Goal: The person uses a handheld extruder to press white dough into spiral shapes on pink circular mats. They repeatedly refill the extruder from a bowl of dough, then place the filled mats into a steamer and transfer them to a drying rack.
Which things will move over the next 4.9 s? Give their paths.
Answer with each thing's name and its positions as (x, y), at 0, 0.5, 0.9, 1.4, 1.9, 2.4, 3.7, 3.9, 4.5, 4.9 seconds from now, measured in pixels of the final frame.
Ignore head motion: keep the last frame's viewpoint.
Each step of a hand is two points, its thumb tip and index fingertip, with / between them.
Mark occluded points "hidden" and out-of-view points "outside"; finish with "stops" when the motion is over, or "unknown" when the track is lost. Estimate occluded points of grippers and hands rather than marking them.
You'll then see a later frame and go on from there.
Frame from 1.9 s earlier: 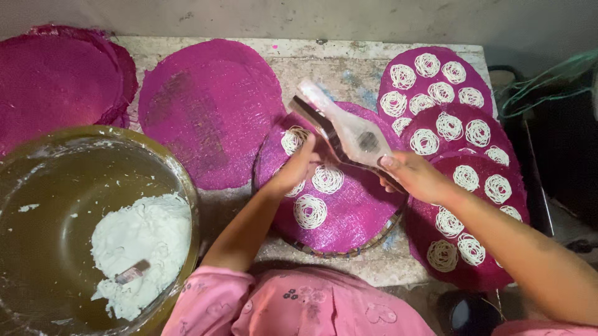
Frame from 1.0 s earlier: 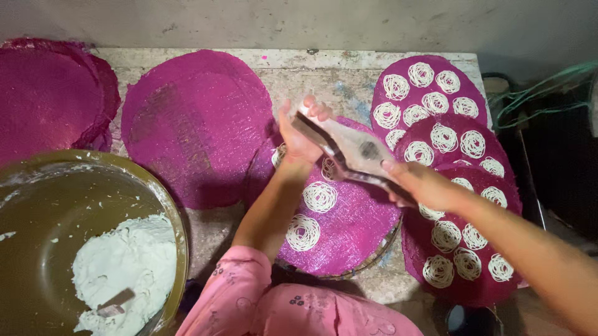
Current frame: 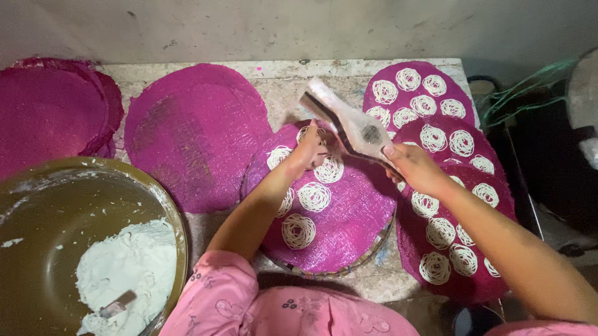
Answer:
wooden handheld dough extruder: (357, 133) (366, 242) (340, 266) (349, 268) (361, 247) (372, 236) (380, 199) (383, 193) (429, 220) (349, 297)
left hand: (316, 122)/(333, 138) (281, 179)/(314, 178) (262, 203)/(283, 222) (272, 205)/(289, 224) (321, 214)/(340, 228) (312, 196)/(329, 196) (330, 169)/(350, 184) (340, 175)/(351, 187) (336, 231)/(352, 207) outside/(332, 297)
right hand: (388, 147)/(388, 169) (405, 244)/(394, 275) (372, 284)/(386, 306) (380, 285)/(389, 303) (395, 272)/(403, 290) (409, 252)/(408, 279) (413, 214)/(413, 228) (416, 211)/(411, 222) (449, 260)/(419, 259) outside/(360, 326)

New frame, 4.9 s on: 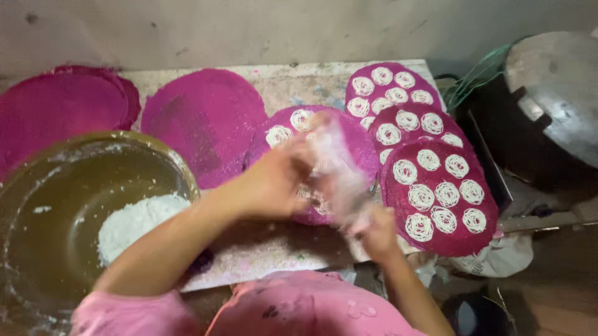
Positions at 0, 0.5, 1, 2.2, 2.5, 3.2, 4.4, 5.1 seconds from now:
wooden handheld dough extruder: (340, 177) (166, 305) (29, 255) outside outside outside (22, 215) outside
flat dough spatula: (139, 253) (139, 253) hidden (116, 230) (70, 218) outside outside (56, 197)
left hand: (304, 212)/(327, 166) (145, 309)/(158, 296) outside/(25, 278) outside (25, 241)/outside (29, 231)/outside (28, 227)/outside (25, 207)/outside
right hand: (352, 223)/(352, 216) (180, 300)/(196, 273) (89, 187)/(70, 181) (128, 232)/(122, 240) (83, 206)/(83, 207) (53, 199)/(26, 197) (37, 228)/(7, 215) (73, 199)/(68, 184)

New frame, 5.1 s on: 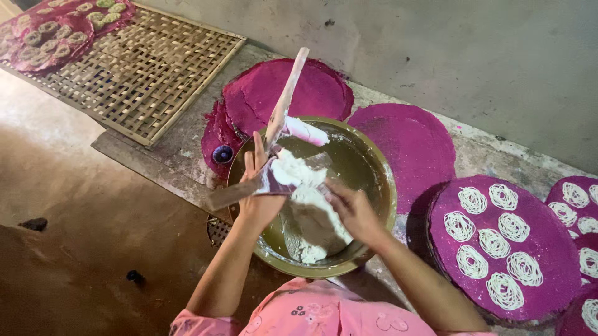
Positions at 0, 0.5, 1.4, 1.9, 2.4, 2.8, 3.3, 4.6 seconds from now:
wooden handheld dough extruder: (274, 161) (318, 173) (529, 304) outside outside outside (578, 309) (580, 299)
flat dough spatula: (320, 189) (332, 245) stops
pink mat with white dough spirals: (505, 247) (505, 247) (505, 247) (502, 262) (482, 254) stops
round woven bamboo tray: (499, 252) (499, 252) (499, 252) (494, 266) (470, 257) (464, 254) stops
left hand: (288, 181)/(274, 149) (317, 209)/(317, 186) (508, 319)/(515, 302) (456, 299)/(450, 279) (429, 216)/(431, 203) (541, 242)/(551, 230) (509, 219)/(524, 233) (514, 274)/(515, 279)
right hand: (329, 198)/(326, 182) (362, 207)/(358, 176) outside/(595, 290) outside outside outside outside outside

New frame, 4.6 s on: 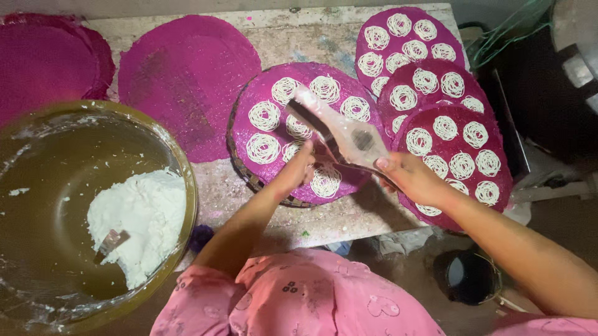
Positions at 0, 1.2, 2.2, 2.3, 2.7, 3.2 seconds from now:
wooden handheld dough extruder: (349, 139) (375, 123) (408, 104) (399, 95) (178, 81) (132, 122)
left hand: (312, 145)/(322, 144) (309, 72)/(330, 87) (343, 141)/(331, 116) (314, 159)/(310, 138) (236, 228)/(242, 216) (196, 262)/(207, 249)
right hand: (381, 161)/(382, 180) (406, 137)/(410, 169) (425, 133)/(417, 150) (410, 131)/(402, 146) (198, 112)/(210, 114) (164, 145)/(164, 131)

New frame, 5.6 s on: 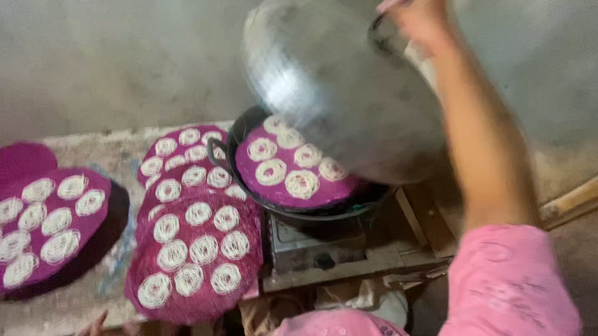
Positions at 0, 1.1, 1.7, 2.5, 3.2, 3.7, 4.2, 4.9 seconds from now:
large metal steamer lid: (346, 89) (404, 156) (406, 156) (406, 156) (406, 156) (406, 156) hidden hidden
pink mat with cream dough spirals: (294, 163) (294, 163) (294, 163) (294, 163) (294, 131) (217, 99) outside outside
round woven bamboo tray: hidden (304, 159) (304, 159) (304, 159) (296, 142) (228, 111) outside outside
steamer tray stack with green strings: hidden (305, 164) (305, 164) (305, 178) (299, 159) (241, 131) outside outside
left hand: (134, 307)/(114, 307) outside (194, 239)/(189, 229) (198, 80)/(207, 84) outside unknown
right hand: (386, 18)/(399, 19) (433, 135)/(431, 132) (470, 201)/(452, 190) (435, 217)/(433, 214) (395, 69)/(391, 69) outside (27, 157)/(22, 157) outside

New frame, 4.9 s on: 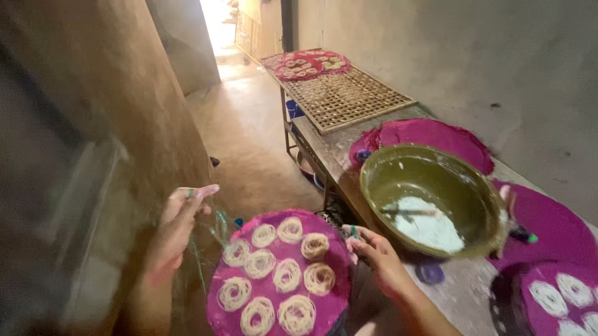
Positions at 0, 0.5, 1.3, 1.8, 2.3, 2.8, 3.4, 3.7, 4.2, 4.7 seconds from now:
pink mat with cream dough spirals: (278, 276) (258, 143) (330, 97) (325, 122) (324, 119) (327, 112) (311, 49) stops
round woven bamboo tray: (282, 281) (265, 158) (337, 114) (332, 138) (332, 138) (332, 138) (332, 138) (332, 138) (323, 121) (399, 138)
steamer tray stack with green strings: (284, 289) (267, 169) (334, 124) (328, 148) stops
left hand: (200, 189)/(212, 189) (206, 55)/(213, 59) (305, 34)/(304, 41) (278, 84)/(284, 82) (325, 89)/(330, 86) (326, 82)/(330, 81) (288, 43)/(289, 42) (293, 94)/(299, 96) (296, 86)/(304, 87) (295, 87)/(301, 82)
right hand: (356, 242)/(347, 230) (344, 121)/(341, 105) (389, 111)/(390, 103) (355, 142)/(362, 137) (344, 120)/(348, 121) (351, 111)/(356, 115) (353, 43)/(361, 34) (345, 116)/(356, 116) (334, 134)/(340, 139) (377, 124)/(385, 133)

